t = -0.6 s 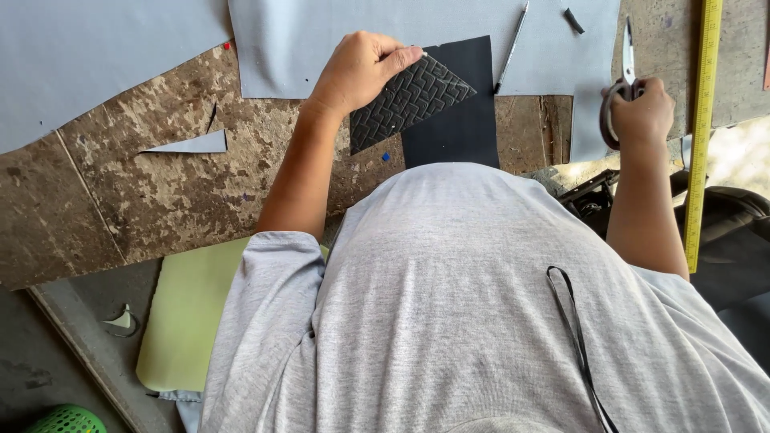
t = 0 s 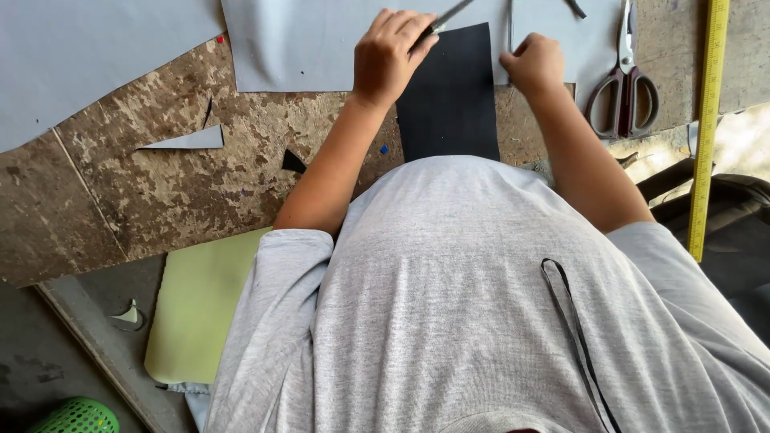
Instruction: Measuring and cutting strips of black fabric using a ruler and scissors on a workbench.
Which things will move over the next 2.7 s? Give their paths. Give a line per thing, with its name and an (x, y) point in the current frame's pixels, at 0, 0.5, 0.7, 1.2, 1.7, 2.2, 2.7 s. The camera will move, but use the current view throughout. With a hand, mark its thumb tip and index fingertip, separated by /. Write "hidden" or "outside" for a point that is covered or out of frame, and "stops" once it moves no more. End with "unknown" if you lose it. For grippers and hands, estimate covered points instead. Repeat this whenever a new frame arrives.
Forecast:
black woven-texture trapezoid piece: (440, 22) (445, 93) (445, 93) (450, 72) (451, 70) (453, 68) (455, 64)
silver pen: (510, 36) (548, 54) (515, 76) (496, 71) (498, 65) (500, 63) (503, 59)
left hand: (433, 32)/(431, 14) (426, 69)/(422, 37) (406, 141)/(400, 115) (414, 101)/(414, 92) (415, 100)/(416, 92) (416, 98)/(417, 89) (418, 94)/(420, 86)
right hand: (503, 54)/(517, 57) (546, 81)/(552, 59) (491, 105)/(500, 88) (493, 87)/(499, 81) (495, 84)/(498, 76) stops

